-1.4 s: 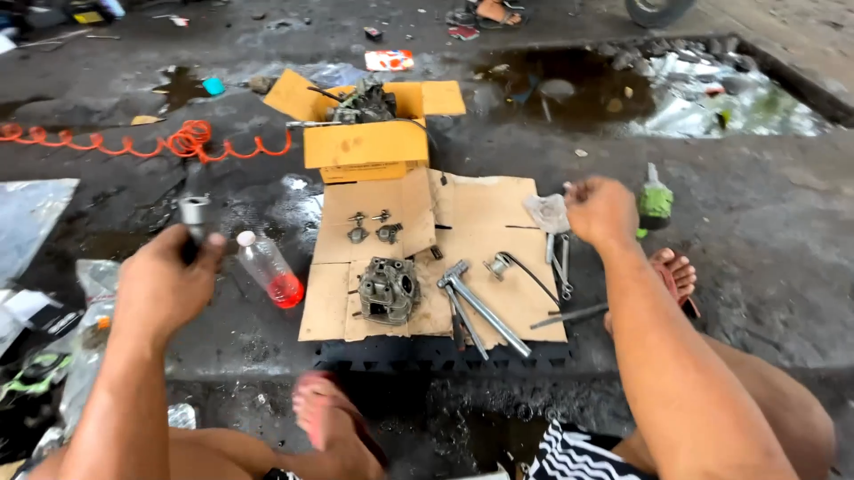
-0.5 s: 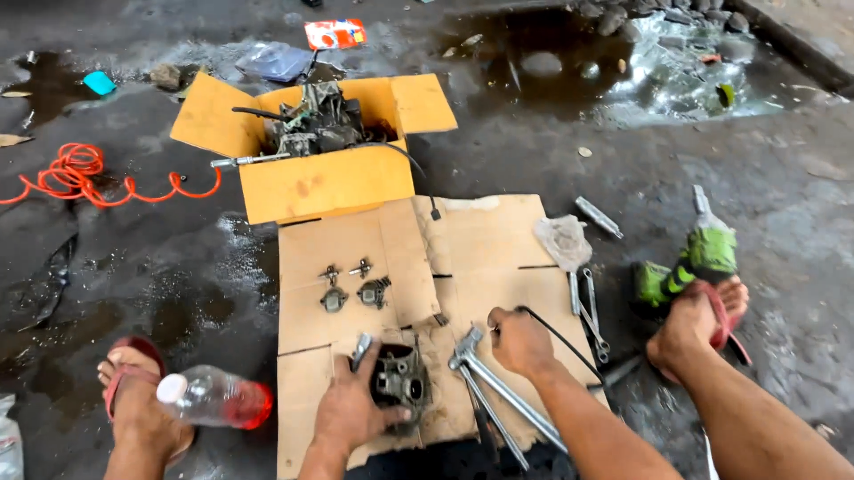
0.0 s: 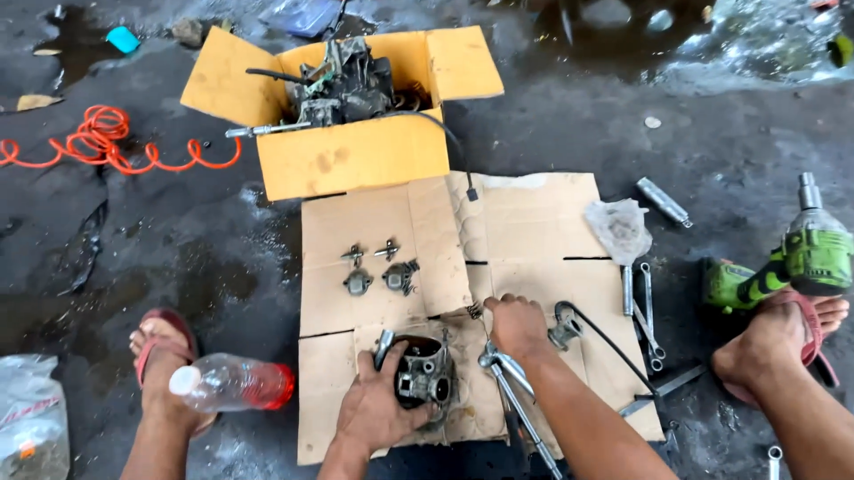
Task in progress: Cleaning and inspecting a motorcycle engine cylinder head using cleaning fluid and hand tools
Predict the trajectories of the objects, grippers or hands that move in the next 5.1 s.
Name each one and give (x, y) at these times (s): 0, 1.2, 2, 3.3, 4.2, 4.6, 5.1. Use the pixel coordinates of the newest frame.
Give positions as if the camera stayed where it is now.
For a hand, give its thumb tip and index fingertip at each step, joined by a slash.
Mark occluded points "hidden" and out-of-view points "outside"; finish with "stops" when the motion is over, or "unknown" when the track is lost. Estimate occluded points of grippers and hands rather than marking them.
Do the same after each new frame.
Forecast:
metal engine cylinder head: (422, 373) (403, 405) (434, 407) (398, 398) (387, 405) (395, 409) (394, 408)
long chrome deep socket: (383, 347) (353, 381) hidden hidden hidden (346, 420) (504, 433)
dark engine valve: hidden hidden hidden (485, 370) (489, 323) stops
left hand: (433, 408)/(403, 342) (395, 464)/(381, 388) (432, 447)/(392, 385) (366, 410)/(356, 389) (362, 417)/(341, 400) (345, 399)/(346, 391) outside/(346, 386)
right hand: (505, 327)/(487, 309) (420, 421)/(446, 384) (442, 424)/(490, 387) (481, 373)/(474, 361) (463, 453)/(468, 437) outside/(408, 455) (494, 455)/(495, 469)

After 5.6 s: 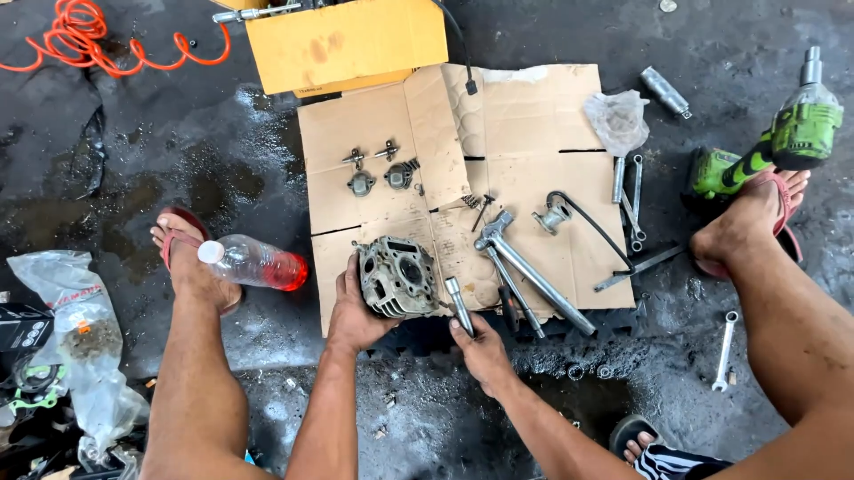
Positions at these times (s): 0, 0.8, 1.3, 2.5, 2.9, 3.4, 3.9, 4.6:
metal engine cylinder head: (398, 277) (434, 276) (435, 280) (451, 280) (450, 267) (451, 279) (446, 253) (447, 261)
long chrome deep socket: (459, 305) (476, 241) (566, 261) (512, 303) (501, 304) (510, 311) (502, 299) (479, 273)
left hand: (403, 318)/(353, 251) (437, 287)/(401, 269) outside/(210, 453) (455, 324)/(456, 255) (449, 307)/(454, 246) (454, 307)/(450, 250) (462, 278)/(435, 238) (462, 283)/(436, 244)
right hand: (450, 324)/(451, 312) (469, 260)/(472, 259) (550, 274)/(546, 272) (513, 319)/(520, 305) (506, 316)/(511, 302) (513, 318)/(519, 306) (505, 307)/(506, 298) (477, 280)/(485, 266)

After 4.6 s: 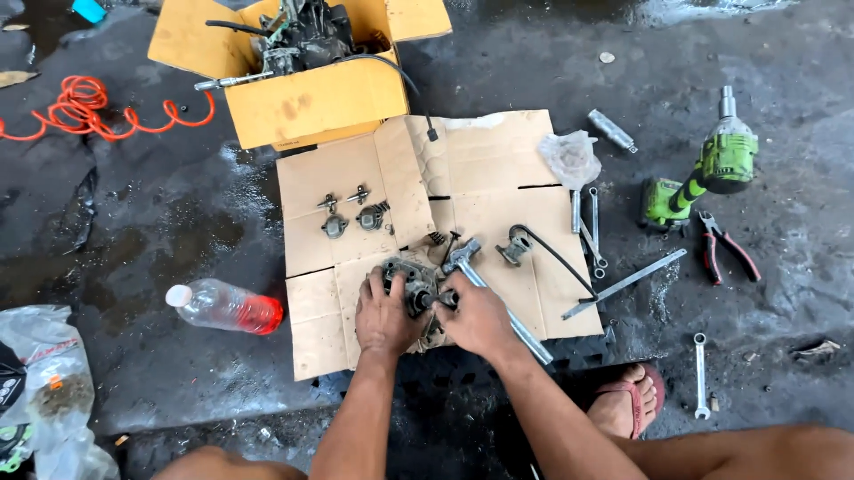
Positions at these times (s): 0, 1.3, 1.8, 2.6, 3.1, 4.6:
metal engine cylinder head: (410, 291) (385, 286) stops
long chrome deep socket: (438, 300) (409, 249) (402, 248) (411, 249) (400, 242) (483, 221)
steel ball-peen hammer: (491, 296) (480, 279) (488, 285) (598, 134) (529, 242) (525, 305)
left hand: (429, 312)/(402, 275) (411, 255)/(401, 245) (407, 255)/(399, 243) (411, 254)/(406, 244) (406, 254)/(396, 252) (352, 322)/(346, 278)
right hand: (435, 307)/(444, 293) (485, 317)/(492, 283) (474, 274)/(482, 284) (555, 185)/(551, 196) (520, 256)/(529, 241) (503, 240)/(500, 233)

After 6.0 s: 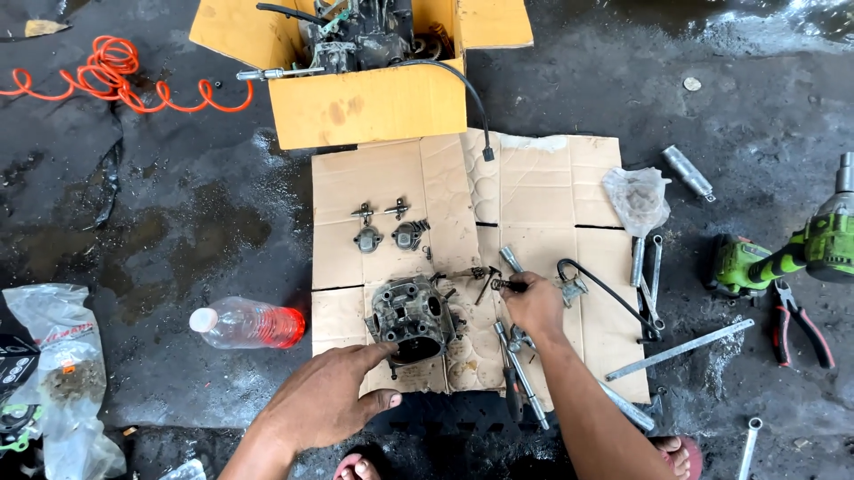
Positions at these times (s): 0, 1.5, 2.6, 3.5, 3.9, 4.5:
metal engine cylinder head: (408, 320) (422, 345) (404, 340) (404, 334) (404, 331) (402, 340)
dark engine valve: hidden hidden hidden (442, 342) (485, 346) (520, 267)
left hand: (397, 397)/(396, 343) (370, 384)/(373, 339) (419, 334)/(376, 318) (410, 334)/(372, 314) (412, 357)/(364, 327) (393, 393)/(376, 330)
right hand: (501, 290)/(507, 280) (427, 375)/(432, 346) (418, 413)/(415, 380) (443, 358)/(446, 332) (471, 360)/(479, 341) (516, 279)/(527, 272)

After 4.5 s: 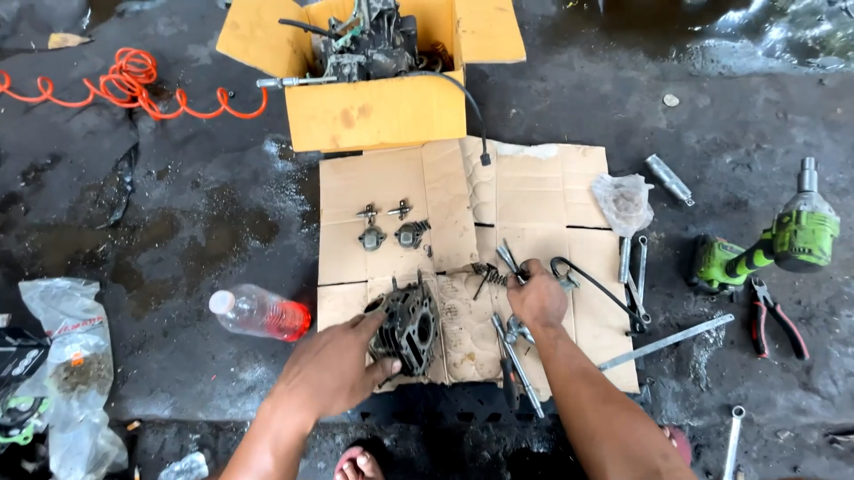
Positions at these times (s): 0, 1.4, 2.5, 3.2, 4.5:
metal engine cylinder head: (404, 329) (395, 331) (395, 331) (403, 338) (469, 341)
dark engine valve: (483, 281) (510, 229) (488, 229) stops
dark engine valve: (515, 264) (517, 215) (510, 218) stops
left hand: (399, 366)/(383, 312) (365, 371)/(360, 313) (350, 361)/(339, 314) (395, 338)/(356, 347) (435, 297)/(427, 288)
right hand: (512, 275)/(522, 269) (512, 245)/(515, 232) (388, 339)/(407, 265) (419, 303)/(449, 290) (522, 310)/(530, 302)

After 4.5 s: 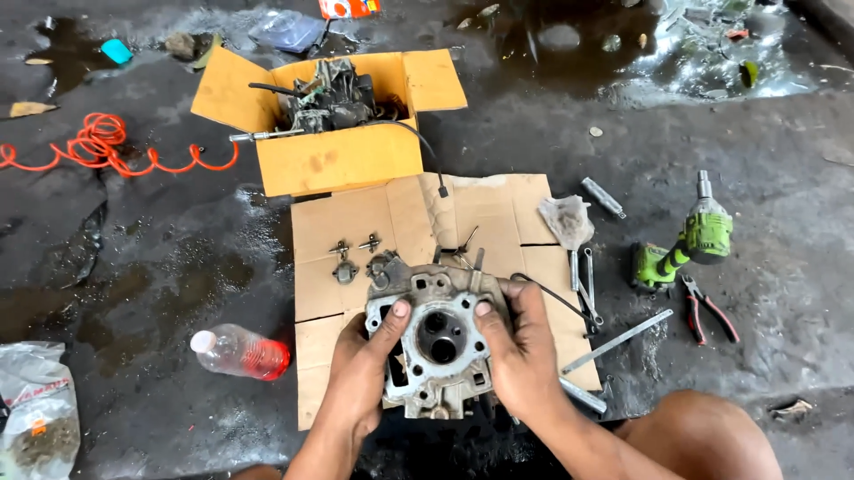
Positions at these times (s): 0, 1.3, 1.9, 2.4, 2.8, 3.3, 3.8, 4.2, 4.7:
metal engine cylinder head: (438, 339) (450, 345) (439, 324) (409, 314) (395, 311) (399, 308) (416, 323) (421, 317) (424, 317)
black-handled screwdriver: (483, 384) (483, 384) (483, 384) (483, 384) (486, 370) (641, 411) (490, 427) (473, 398) (474, 378)
left hand: (404, 299)/(398, 298) (401, 317)/(402, 291) (398, 307)/(388, 289) (365, 293)/(354, 294) (346, 302)/(322, 293) (339, 295)/(374, 279) (361, 300)/(379, 288) (369, 303)/(375, 287) (374, 297)/(372, 300)
right hand: (480, 306)/(486, 299) (504, 340)/(510, 287) (433, 406)/(439, 315) (522, 312)/(523, 311) (483, 390)/(495, 382) (639, 406)/(691, 376) (492, 406)/(529, 365) (483, 400)/(509, 351) (475, 375)/(489, 345)

